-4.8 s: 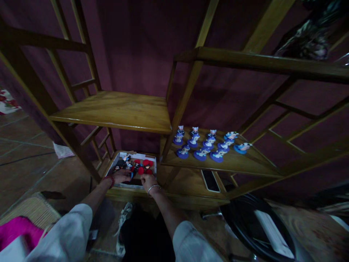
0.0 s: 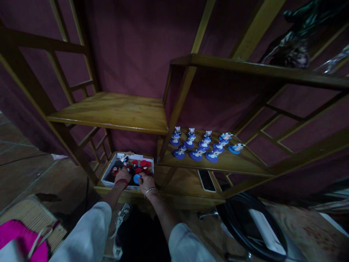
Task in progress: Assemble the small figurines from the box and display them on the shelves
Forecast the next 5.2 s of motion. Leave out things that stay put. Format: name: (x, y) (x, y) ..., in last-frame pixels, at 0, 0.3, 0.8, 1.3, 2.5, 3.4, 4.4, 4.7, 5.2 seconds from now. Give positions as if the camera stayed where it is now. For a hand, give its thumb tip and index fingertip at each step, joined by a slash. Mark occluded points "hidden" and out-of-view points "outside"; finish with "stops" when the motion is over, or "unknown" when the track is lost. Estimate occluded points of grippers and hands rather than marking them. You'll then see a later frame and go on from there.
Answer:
light blue round figurine base: (137, 178) (137, 178) (139, 176) (140, 176) (140, 188) (145, 192) (145, 194) (146, 195) (148, 198)
small white and purple figurine: hidden hidden (127, 170) hidden (140, 182) (146, 186) (152, 189) (154, 188) (157, 189)
right hand: (139, 179)/(138, 175) (140, 179)/(138, 176) (141, 177)/(139, 172) (141, 175)/(140, 170) (139, 181)/(139, 181) (148, 186)/(145, 186) (154, 190)/(152, 186) (156, 190)/(155, 183) (158, 191)/(158, 184)

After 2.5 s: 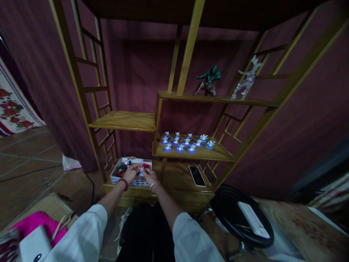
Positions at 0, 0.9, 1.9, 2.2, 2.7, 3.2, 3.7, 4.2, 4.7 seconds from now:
light blue round figurine base: (141, 175) (145, 175) (145, 174) (146, 174) (147, 175) stops
small white and purple figurine: (141, 170) (146, 171) (150, 170) (151, 170) stops
left hand: (142, 168)/(143, 166) (144, 175)/(144, 169) (144, 175)/(144, 169) (145, 176)/(145, 169) (146, 178)/(146, 170) (146, 177)/(146, 169) (147, 177)/(146, 170) (147, 177)/(147, 173) (148, 177)/(147, 173)
right hand: (141, 168)/(140, 171) (146, 169)/(145, 172) (151, 170)/(150, 169) (152, 170)/(152, 168) (153, 169)/(153, 167) (152, 170)/(152, 166) (152, 171)/(152, 166) (152, 172)/(153, 167) (152, 174)/(152, 167)

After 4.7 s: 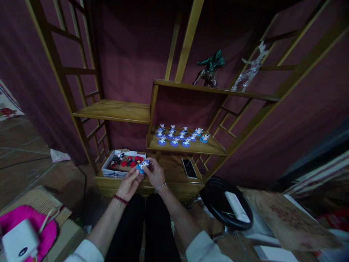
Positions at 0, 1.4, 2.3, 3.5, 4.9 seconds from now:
light blue round figurine base: (141, 169) (141, 168) (143, 171) (147, 167) (172, 166)
small white and purple figurine: (146, 163) (146, 164) (146, 164) (149, 161) (171, 161)
left hand: (140, 171)/(140, 166) (141, 170)/(140, 166) (141, 171)/(141, 170) (145, 169)/(144, 160) (173, 169)/(171, 160)
right hand: (144, 167)/(145, 160) (145, 167)/(145, 161) (146, 168)/(143, 160) (149, 167)/(150, 153) (171, 170)/(171, 161)

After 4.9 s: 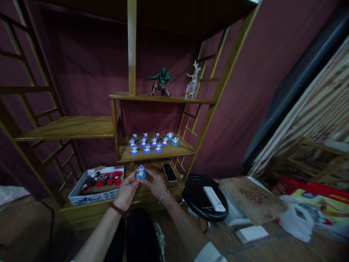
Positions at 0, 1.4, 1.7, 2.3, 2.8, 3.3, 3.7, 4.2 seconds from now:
light blue round figurine base: (141, 175) (174, 152) (172, 149) (170, 149) stops
small white and purple figurine: (141, 170) (175, 148) (173, 145) (171, 145) stops
left hand: (142, 178)/(141, 169) (176, 160)/(176, 151) (175, 157)/(173, 149) (174, 158)/(172, 149) (174, 159)/(172, 150) (170, 165)/(170, 150) (169, 169)/(169, 151) (168, 169)/(169, 152)
right hand: (141, 180)/(141, 170) (174, 155)/(177, 146) (173, 152)/(175, 143) (171, 151)/(172, 143) (171, 152)/(172, 145) (175, 151)/(174, 143) (176, 140)/(174, 136) (168, 141)/(163, 136)

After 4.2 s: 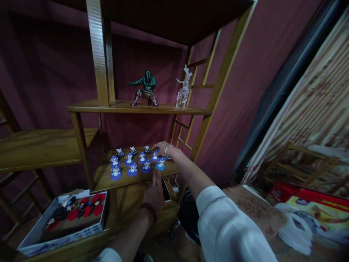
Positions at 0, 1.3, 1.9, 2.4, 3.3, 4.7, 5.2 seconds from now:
right hand: (157, 156)/(152, 149) (156, 158)/(151, 155) (141, 158)/(136, 152) (142, 160)/(138, 156) (136, 157)/(133, 153) (129, 156)/(125, 150) (170, 155)/(166, 151)

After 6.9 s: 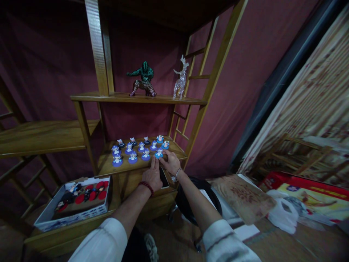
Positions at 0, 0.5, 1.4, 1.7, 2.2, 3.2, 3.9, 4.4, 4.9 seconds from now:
left hand: (158, 181)/(158, 158) (160, 178)/(158, 158) (160, 179)/(157, 158) (160, 178)/(158, 158) (160, 179)/(158, 158) (152, 189)/(156, 175) (111, 206)/(117, 201) (88, 209)/(92, 206) unknown
right hand: (160, 158)/(161, 151) (160, 158)/(161, 150) (160, 158)/(161, 151) (160, 158)/(161, 151) (160, 158)/(161, 151) (156, 178)/(153, 174) (117, 200)/(113, 196) (95, 204)/(91, 199) (89, 202)/(85, 203)

